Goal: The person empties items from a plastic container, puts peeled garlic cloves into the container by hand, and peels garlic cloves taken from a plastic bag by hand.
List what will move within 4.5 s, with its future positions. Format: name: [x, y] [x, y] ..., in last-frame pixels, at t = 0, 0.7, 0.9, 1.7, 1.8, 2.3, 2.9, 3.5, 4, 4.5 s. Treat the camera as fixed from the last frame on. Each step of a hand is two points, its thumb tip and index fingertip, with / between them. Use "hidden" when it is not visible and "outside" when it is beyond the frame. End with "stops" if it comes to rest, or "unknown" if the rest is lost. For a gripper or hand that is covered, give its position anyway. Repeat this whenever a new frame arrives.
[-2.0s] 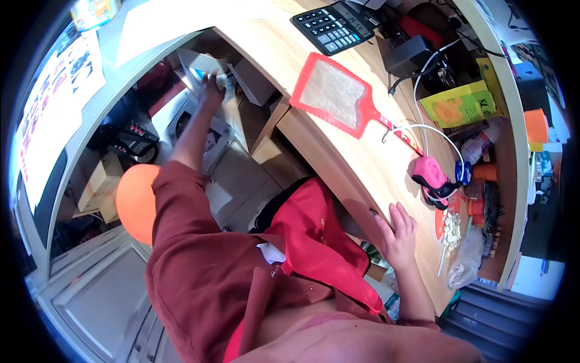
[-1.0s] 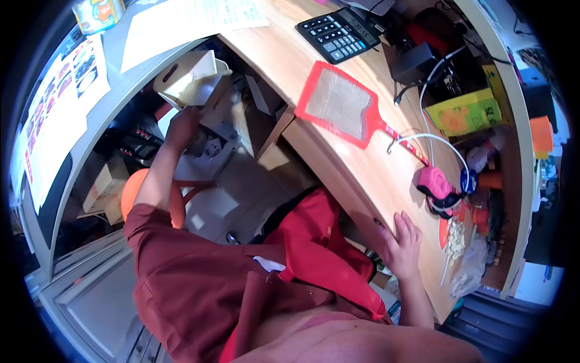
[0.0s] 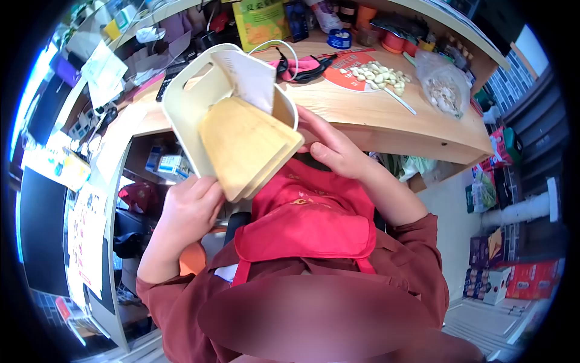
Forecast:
white plastic container: [227, 113] [284, 78] [287, 77] [291, 102] [285, 98] [281, 88] [291, 94] [294, 103] [295, 100] [284, 100]
stack of wooden boards: [248, 147] [297, 119] [298, 117] [257, 51] [209, 37] [137, 200] [233, 209] [168, 162] [177, 161] [177, 161]
white paper with leaf print: [249, 80] [307, 63] [308, 61] [302, 93] [290, 91] [291, 82] [303, 74] [305, 72] [311, 98] [282, 87]
left hand: [219, 199]/[219, 191] [289, 149]/[285, 111] [293, 146]/[305, 107] [270, 62]/[269, 40] [209, 28]/[191, 5] [108, 192]/[102, 191] [220, 209]/[226, 208] [159, 169]/[165, 173] [174, 152]/[173, 149] [282, 55]/[310, 38]
right hand: [311, 147]/[295, 109] [326, 131]/[348, 80] [325, 130]/[344, 85] [327, 126]/[344, 85] [326, 125]/[342, 85] [331, 122]/[349, 86] [345, 119]/[360, 88] [331, 124]/[359, 88] [338, 126]/[363, 91] [333, 122]/[335, 87]

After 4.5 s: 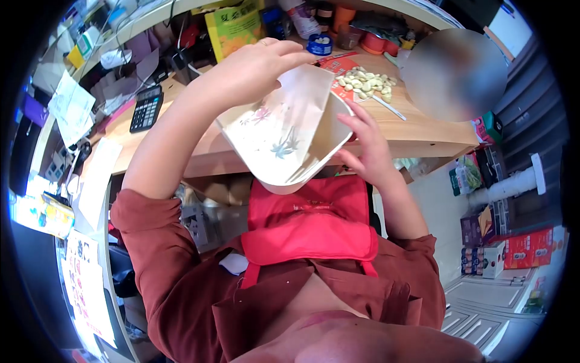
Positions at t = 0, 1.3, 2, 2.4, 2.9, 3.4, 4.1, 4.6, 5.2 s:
white plastic container: [283, 132] [275, 126] [270, 143] [413, 140] [498, 198] [493, 182] [505, 148] [503, 125] [489, 122]
white paper with leaf print: [281, 118] [175, 249] [219, 210] hidden hidden hidden hidden hidden hidden
left hand: [276, 79]/[309, 58] [148, 262]/[148, 263] [196, 197]/[200, 195] [191, 216]/[192, 213] [240, 142]/[243, 136] [261, 112]/[263, 105] [256, 115]/[254, 108] [274, 123]/[272, 111] [357, 115]/[351, 106]
right hand: [337, 151]/[340, 115] [334, 159]/[340, 133] [332, 191]/[325, 181] [445, 199]/[447, 196] [480, 226]/[481, 224] [476, 202]/[477, 199] [503, 177]/[501, 173] [521, 160]/[518, 156] [504, 153]/[504, 152]

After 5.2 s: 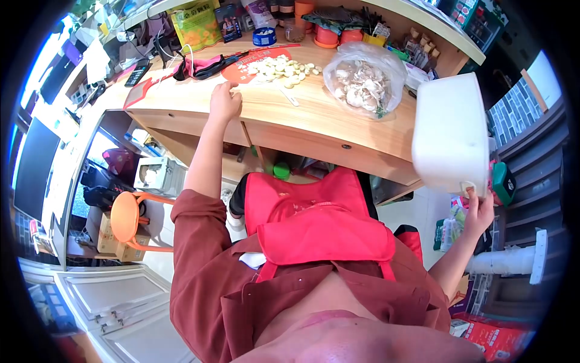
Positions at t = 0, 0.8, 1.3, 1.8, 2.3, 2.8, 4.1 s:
white plastic container: [451, 134] [429, 117] [410, 119] [408, 123] stops
handful of peeled garlic cloves: hidden hidden hidden hidden hidden [261, 70] [247, 61]
left hand: [237, 94]/[235, 85] [248, 88]/[244, 84] [248, 90]/[245, 86] [249, 91]/[247, 85] [260, 85]/[250, 70] [289, 74]/[281, 59] [264, 56]/[257, 52]
right hand: [472, 191]/[475, 189] [438, 161]/[447, 144] [442, 163]/[446, 156] [436, 161]/[435, 155] [438, 157]/[438, 153] [435, 155]/[435, 152] [440, 153]/[441, 149]

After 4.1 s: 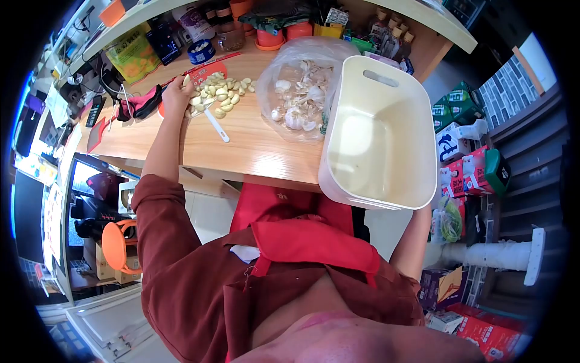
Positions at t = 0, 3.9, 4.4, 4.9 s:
handful of peeled garlic cloves: [186, 83] [361, 141] stops
handful of peeled garlic cloves: hidden [191, 98] [176, 87] [358, 58]
left hand: [192, 82]/[186, 78] [196, 98]/[193, 91] [184, 85]/[179, 82] [368, 73]/[366, 58]

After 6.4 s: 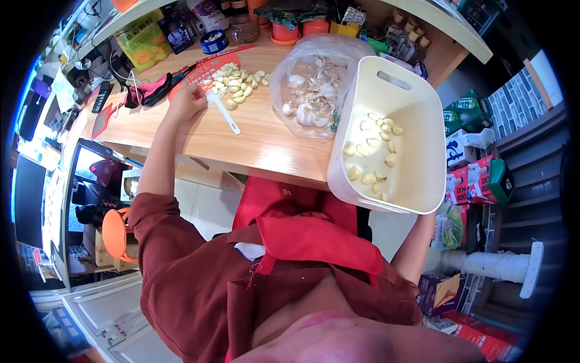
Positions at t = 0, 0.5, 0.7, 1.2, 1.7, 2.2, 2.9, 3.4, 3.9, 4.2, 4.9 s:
handful of peeled garlic cloves: hidden hidden hidden hidden hidden [227, 74] [239, 75] [236, 72] [247, 40] [394, 65] hidden
left hand: [204, 100]/[200, 97] [202, 103]/[198, 100] [203, 102]/[200, 98] [222, 82]/[218, 79] [379, 118]/[397, 112] [220, 73]/[214, 63] [248, 79]/[245, 71] [245, 74]/[240, 67] [245, 22]/[251, 27] [407, 73]/[406, 73] [261, 64]/[264, 48]

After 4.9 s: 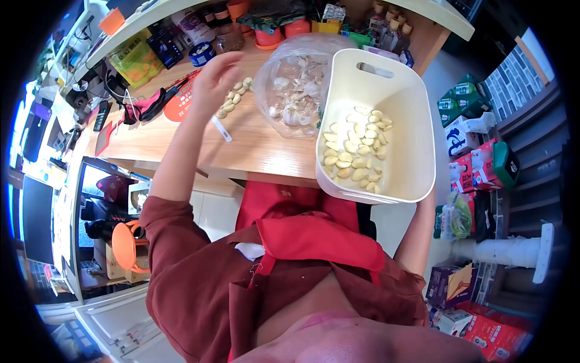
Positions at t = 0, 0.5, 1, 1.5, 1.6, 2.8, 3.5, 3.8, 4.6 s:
handful of peeled garlic cloves: [236, 93] [236, 93] [232, 95] [239, 91] [240, 90] [245, 83] [342, 38] hidden hidden
left hand: [240, 72]/[241, 56] [225, 75]/[226, 71] [238, 124]/[239, 84] [248, 104]/[248, 81] [248, 100]/[247, 83] [245, 84]/[241, 79] [349, 43]/[347, 43] [395, 129]/[397, 107] [228, 110]/[219, 95]

